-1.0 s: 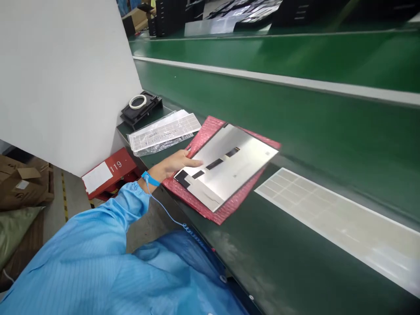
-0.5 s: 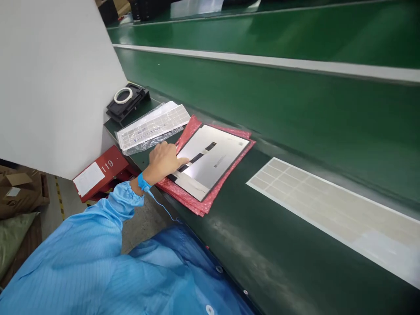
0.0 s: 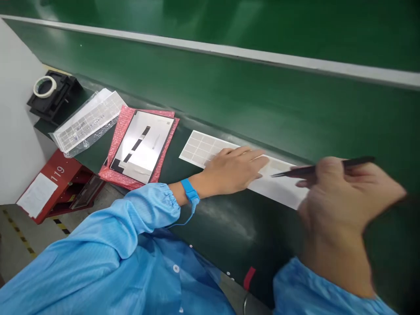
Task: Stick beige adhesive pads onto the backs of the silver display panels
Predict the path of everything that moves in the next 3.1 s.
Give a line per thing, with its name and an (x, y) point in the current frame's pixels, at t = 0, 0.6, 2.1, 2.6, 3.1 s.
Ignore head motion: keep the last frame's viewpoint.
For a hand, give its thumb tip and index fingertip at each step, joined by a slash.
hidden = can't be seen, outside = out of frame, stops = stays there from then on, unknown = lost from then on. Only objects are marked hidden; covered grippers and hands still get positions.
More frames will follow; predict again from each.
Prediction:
black tweezers: (323, 168) (328, 159) hidden outside outside
beige adhesive pad: hidden (270, 164) hidden outside outside
left hand: (258, 173)/(259, 168) (256, 173)/(263, 163) (255, 174)/(263, 162) (273, 178)/(277, 169) outside
right hand: (319, 172)/(326, 174) (326, 159)/(330, 161) unknown

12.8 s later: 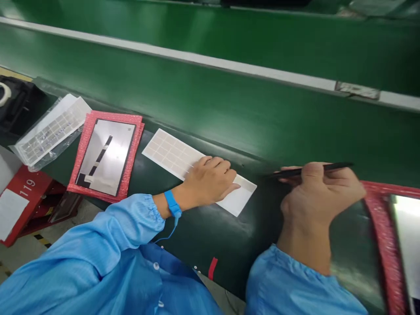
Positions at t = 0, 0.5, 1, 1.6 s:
black tweezers: (310, 170) (309, 183) (304, 182) (302, 182)
left hand: (239, 187)/(226, 179) (240, 190)/(248, 178) stops
right hand: (306, 167)/(310, 168) (298, 181)/(303, 184) stops

